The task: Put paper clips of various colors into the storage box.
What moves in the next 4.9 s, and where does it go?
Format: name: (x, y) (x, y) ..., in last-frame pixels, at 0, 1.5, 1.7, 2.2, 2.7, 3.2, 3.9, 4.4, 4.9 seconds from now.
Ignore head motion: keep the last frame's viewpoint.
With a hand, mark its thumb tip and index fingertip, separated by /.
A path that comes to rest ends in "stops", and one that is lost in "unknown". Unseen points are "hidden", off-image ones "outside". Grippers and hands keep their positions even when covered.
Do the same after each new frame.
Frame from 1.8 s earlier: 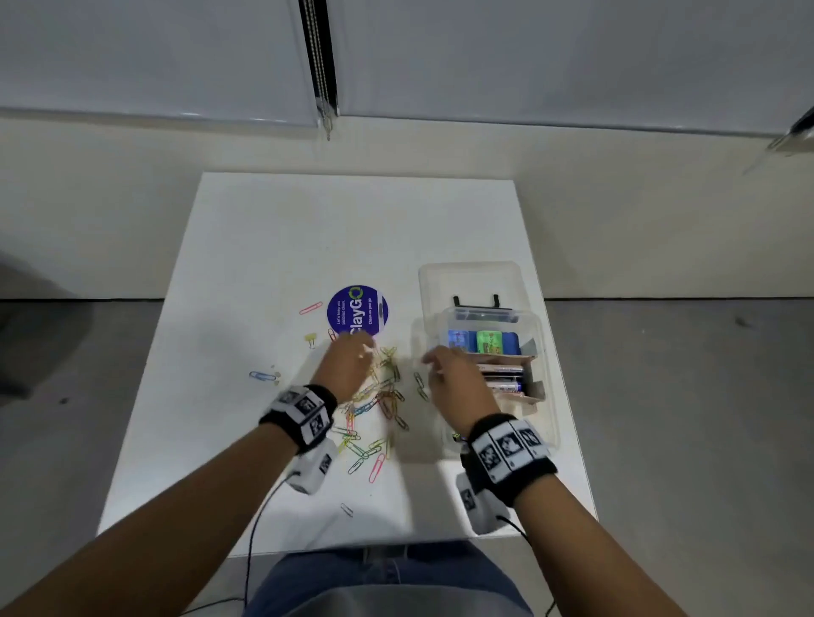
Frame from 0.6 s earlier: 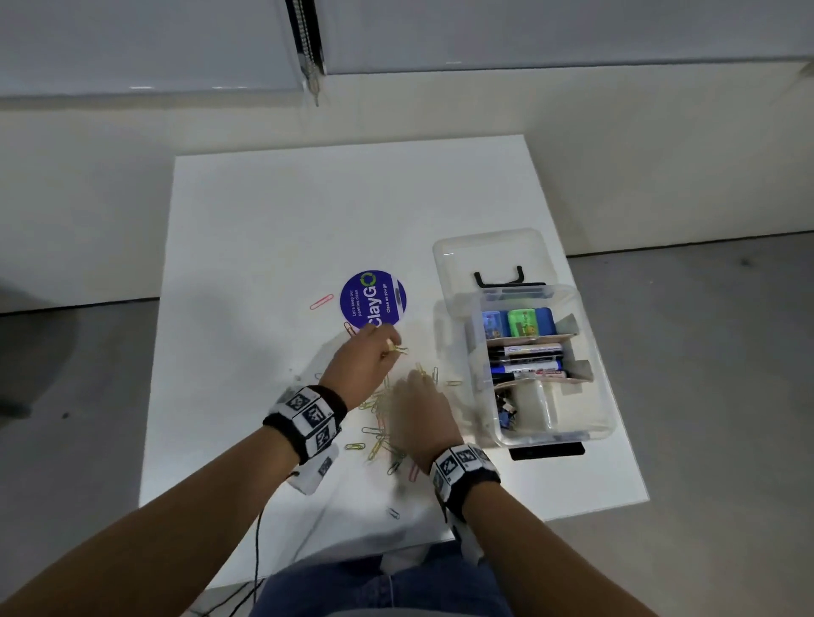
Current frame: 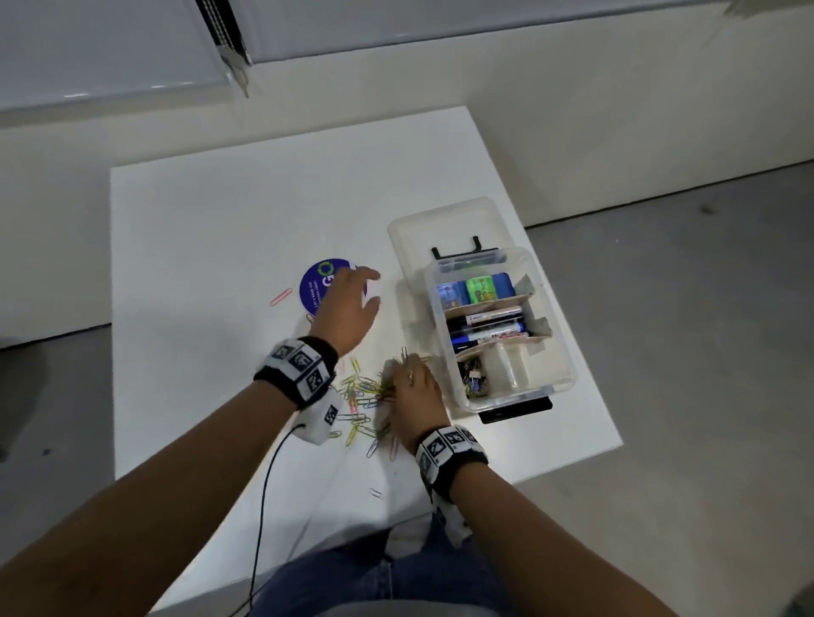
colorful paper clips: (365, 399) (471, 334) (531, 344) (414, 407) (366, 400) (363, 392) (456, 329) (543, 353) (357, 401)
left hand: (378, 298)/(378, 277) (463, 343)/(464, 339) (525, 351)/(526, 346) (414, 308)/(423, 295) (361, 363)/(349, 330) (337, 389)/(343, 379) (437, 320)/(439, 314) (526, 349)/(539, 349) (326, 402)/(296, 383)
right hand: (402, 404)/(396, 362) (480, 327)/(473, 313) (544, 344)/(529, 338) (485, 339)/(471, 332) (408, 419)/(399, 365) (385, 404)/(383, 378) (479, 332)/(476, 325) (552, 355)/(538, 341) (385, 398)/(373, 376)

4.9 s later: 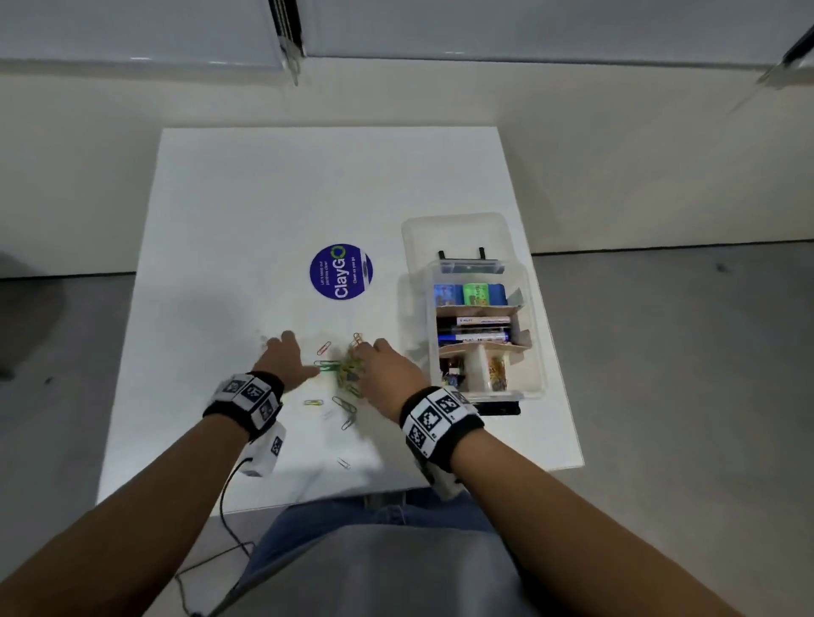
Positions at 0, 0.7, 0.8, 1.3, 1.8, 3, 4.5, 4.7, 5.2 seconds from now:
colorful paper clips: (346, 373) (339, 362) (341, 360) (350, 353) (497, 335) (354, 376) (499, 348) (514, 367) (372, 387)
left hand: (318, 369)/(294, 347) (328, 393)/(327, 354) (328, 384)/(328, 358) (318, 358)/(323, 355) (475, 326)/(479, 319) (329, 414)/(339, 361) (495, 350)/(501, 342) (511, 353)/(521, 351) (371, 372)/(363, 366)
right hand: (372, 373)/(364, 352) (339, 391)/(351, 357) (349, 383)/(353, 363) (377, 350)/(374, 349) (514, 354)/(516, 352) (377, 419)/(378, 355) (506, 348)/(512, 351) (531, 364)/(514, 359) (406, 385)/(394, 373)

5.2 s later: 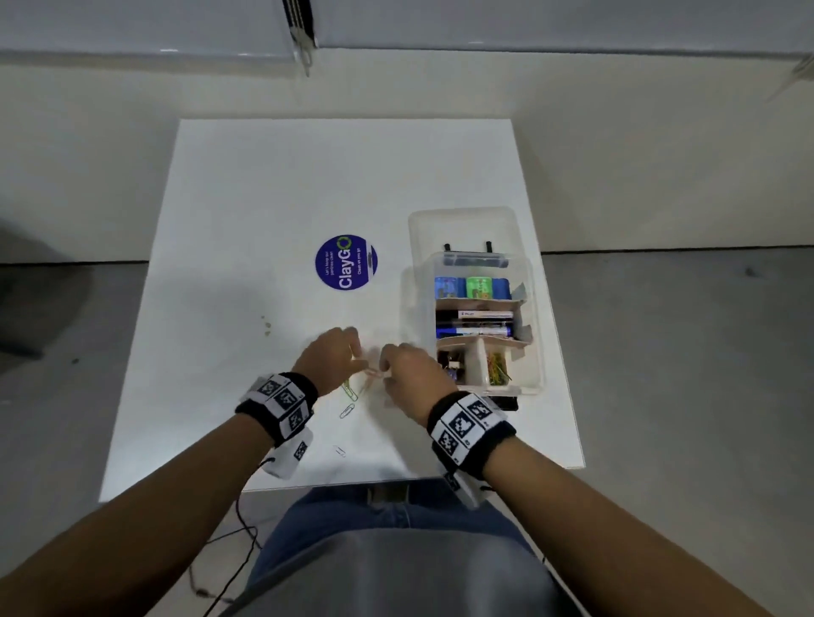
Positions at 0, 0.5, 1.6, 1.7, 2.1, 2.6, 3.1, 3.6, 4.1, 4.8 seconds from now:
colorful paper clips: (365, 377) (345, 378) (340, 359) (343, 350) (490, 329) (491, 364) stops
left hand: (364, 362)/(357, 355) (329, 394)/(320, 383) (314, 354)/(315, 352) (325, 344)/(324, 344) (476, 333)/(481, 329) (461, 315)/(469, 318) (334, 373)/(321, 364) (327, 379)/(328, 378) (323, 360)/(333, 354) (307, 379)/(319, 369)
right hand: (396, 375)/(386, 362) (373, 397)/(364, 362) (362, 355)/(358, 350) (365, 345)/(362, 339) (506, 326)/(507, 318) (504, 341)/(495, 328) (360, 367)/(367, 358) (366, 373)/(363, 361) (358, 355)/(362, 353) (351, 390)/(348, 375)

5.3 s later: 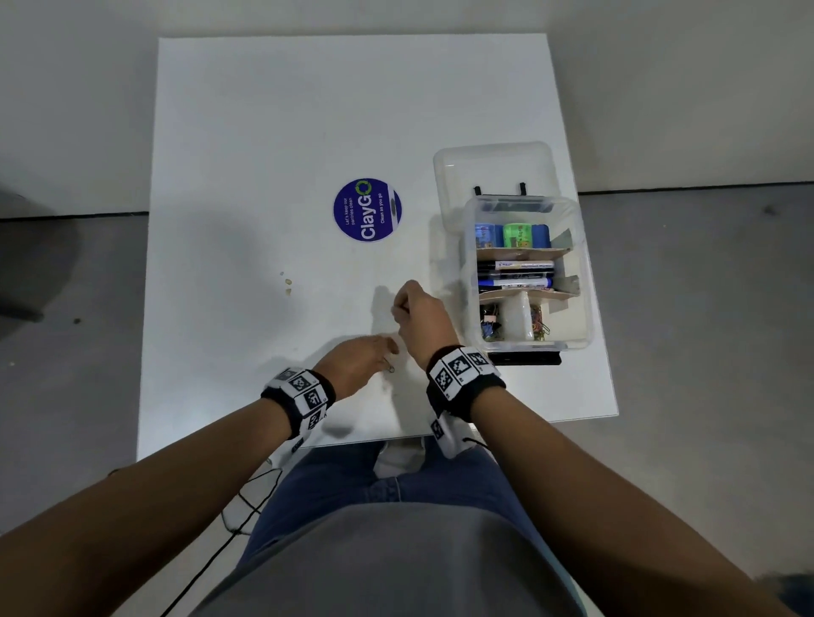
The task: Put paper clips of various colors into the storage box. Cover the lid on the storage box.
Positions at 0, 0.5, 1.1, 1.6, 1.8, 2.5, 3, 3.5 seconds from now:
clear plastic storage box: (527, 275) (527, 275) (527, 275) (480, 293) (437, 283) (399, 255) (388, 260) (381, 269)
clear lid with black handle: (497, 183) (497, 183) (497, 183) (497, 183) (497, 183) (504, 188) (392, 226) (379, 250)
left hand: (381, 360)/(392, 355) (394, 342)/(394, 346) (569, 312)/(571, 307) (483, 227)/(497, 216) (428, 208)/(439, 211) (341, 208)/(353, 201) (296, 187)/(293, 195) (312, 248)/(289, 241)
right hand: (405, 313)/(401, 314) (489, 280)/(486, 277) (590, 296)/(593, 284) (535, 262)/(519, 250) (478, 246)/(465, 239) (523, 230)/(508, 211) (423, 277)/(406, 270) (411, 252)/(409, 246)

